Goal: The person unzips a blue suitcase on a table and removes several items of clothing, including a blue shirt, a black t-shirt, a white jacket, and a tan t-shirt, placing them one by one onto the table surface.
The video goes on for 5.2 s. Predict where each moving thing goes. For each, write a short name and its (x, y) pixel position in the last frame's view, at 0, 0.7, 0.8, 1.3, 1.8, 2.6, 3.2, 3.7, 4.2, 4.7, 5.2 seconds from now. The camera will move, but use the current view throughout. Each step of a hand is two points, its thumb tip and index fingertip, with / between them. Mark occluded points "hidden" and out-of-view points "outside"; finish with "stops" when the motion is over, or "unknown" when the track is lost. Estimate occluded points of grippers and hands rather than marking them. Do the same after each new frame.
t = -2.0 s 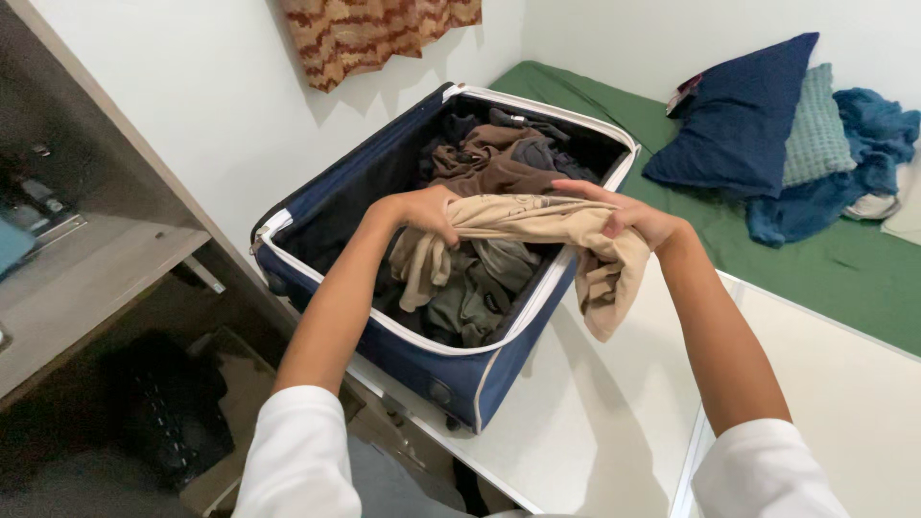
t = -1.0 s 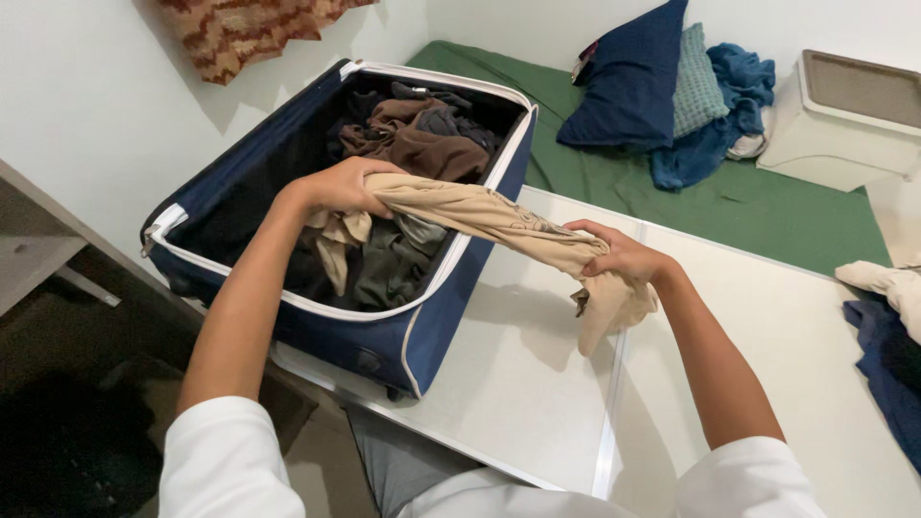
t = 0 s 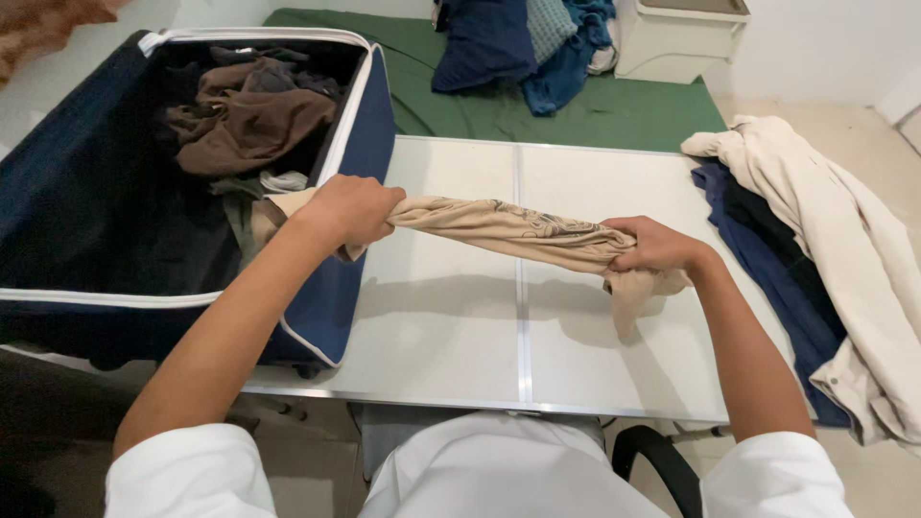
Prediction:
tan t-shirt with dark print: (497, 230) (580, 256) (590, 253) (646, 263) (651, 257) (655, 252) (696, 258) (721, 225) (758, 207) (827, 201) (828, 213)
left hand: (385, 226)/(391, 211) (468, 249)/(467, 242) (477, 248)/(477, 239) (553, 296)/(548, 272) (691, 191)/(696, 202) (714, 180)/(703, 158) (701, 156)/(686, 134) (688, 122)/(665, 97) (698, 105)/(677, 80) (757, 103)/(745, 73) (761, 120)/(753, 85)
right hand: (615, 269)/(592, 238) (695, 306)/(678, 276) (700, 303)/(686, 272) (746, 245)/(746, 217) (707, 224)/(719, 203) (689, 253)/(696, 229) (683, 279)/(675, 274) (738, 305)/(727, 267) (828, 338)/(805, 291) outside (901, 318)/(893, 303)

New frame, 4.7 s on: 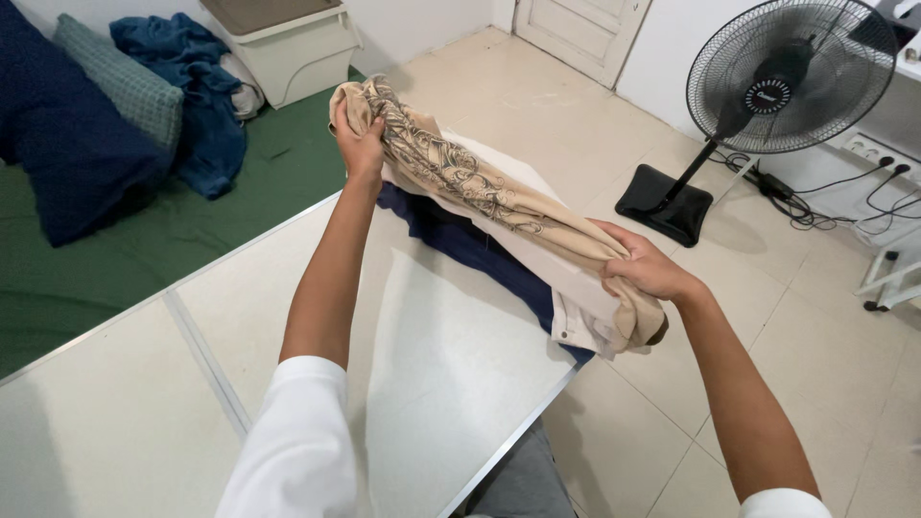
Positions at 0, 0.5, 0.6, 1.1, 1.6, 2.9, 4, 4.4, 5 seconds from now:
tan t-shirt with dark print: (486, 194) (498, 193) (498, 192) (499, 191) (499, 189) (519, 202) (519, 202) (519, 202) hidden
left hand: (382, 119)/(350, 96) (401, 126)/(370, 97) (402, 131)/(362, 107) (419, 137)/(417, 121) (432, 145)/(411, 124) (455, 283)/(451, 278) (307, 465)/(306, 462) outside outside
right hand: (605, 272)/(582, 225) (593, 255)/(582, 241) (592, 256)/(585, 244) (588, 245)/(581, 216) (579, 245)/(569, 220) (527, 280)/(530, 275) (425, 363)/(430, 358) (385, 371)/(388, 364) (258, 461)/(257, 454)

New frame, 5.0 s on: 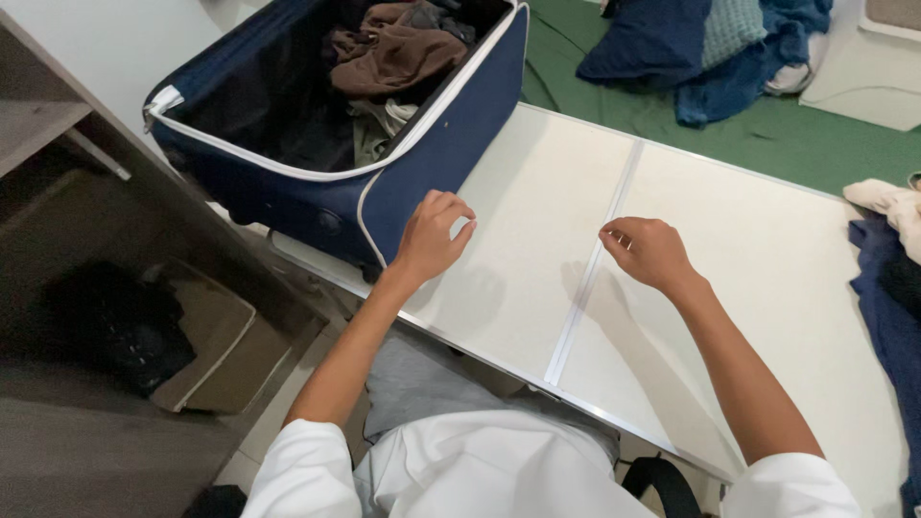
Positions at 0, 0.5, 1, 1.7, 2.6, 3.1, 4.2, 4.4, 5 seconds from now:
brown shirt: (394, 52) (394, 52) (394, 52) (380, 44) (374, 42) (372, 33) (370, 55) (370, 52) (355, 61)
left hand: (472, 224)/(470, 221) (390, 149)/(386, 141) (335, 107)/(324, 98) (358, 105)/(345, 47) (349, 41)/(338, 29) (365, 36)/outside (361, 87)/(366, 49) (355, 83)/(362, 55) (316, 71)/(330, 58)
right hand: (606, 238)/(604, 236) (500, 172)/(498, 165) (448, 96)/(448, 84) (408, 79)/(398, 17) (395, 52)/(398, 33) (383, 61)/(383, 26) (396, 63)/(361, 53) (397, 63)/(367, 55) (384, 61)/(364, 51)

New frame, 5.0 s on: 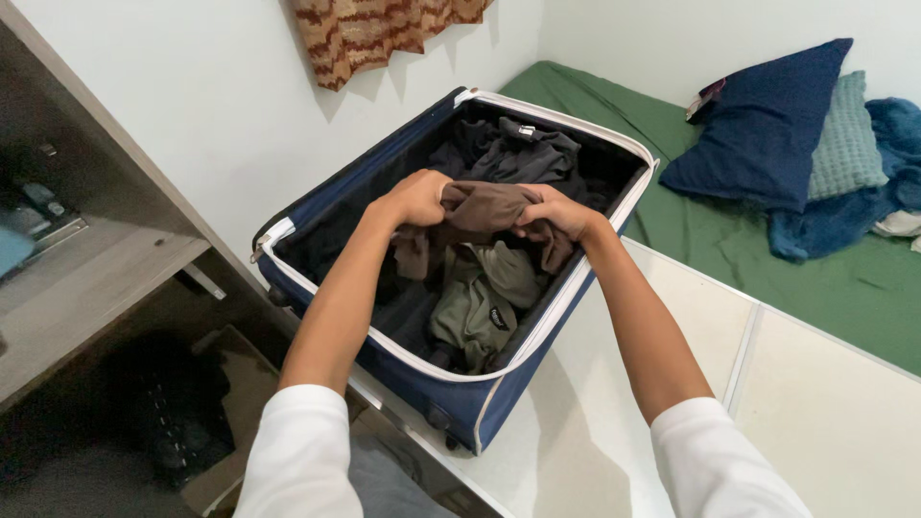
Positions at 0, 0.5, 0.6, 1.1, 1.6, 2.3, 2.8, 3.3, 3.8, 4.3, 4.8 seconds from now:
brown shirt: (484, 210) (484, 221) (485, 219) (496, 223) (505, 226) (546, 242) (567, 255) (575, 261) (593, 298) (647, 357) (754, 426)
left hand: (439, 213)/(453, 198) (434, 230)/(434, 195) (430, 234)/(431, 200) (415, 213)/(432, 195) (446, 260)/(447, 210) (477, 236)/(480, 224) (466, 266)/(477, 231) (462, 240)/(480, 226) (492, 257)/(513, 242) (565, 262)/(553, 258) (634, 301)/(632, 268)
right hand: (520, 221)/(496, 202) (548, 261)/(532, 222) (551, 243)/(540, 211) (567, 252)/(568, 216) (565, 260)/(579, 218) (644, 289)/(632, 262) (674, 317)/(641, 274) (684, 336)/(656, 282) (714, 354)/(693, 325) (779, 487)/(735, 400) outside/(871, 488)

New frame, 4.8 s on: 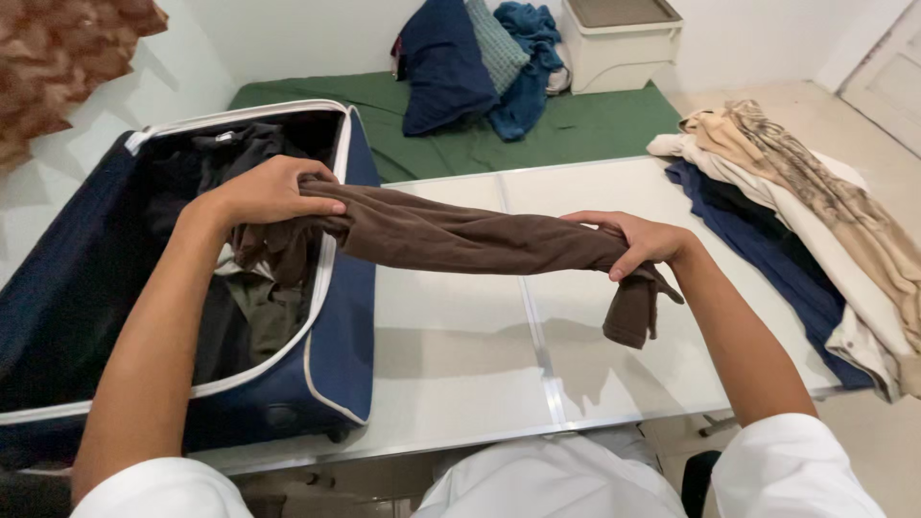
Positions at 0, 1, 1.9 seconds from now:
brown shirt: (468, 239) (622, 249) (734, 227)
left hand: (342, 213)/(335, 192) (523, 206)/(512, 194) (624, 165)/(642, 160)
right hand: (612, 282)/(558, 229) (750, 275)/(723, 258) (867, 310)/(847, 252)

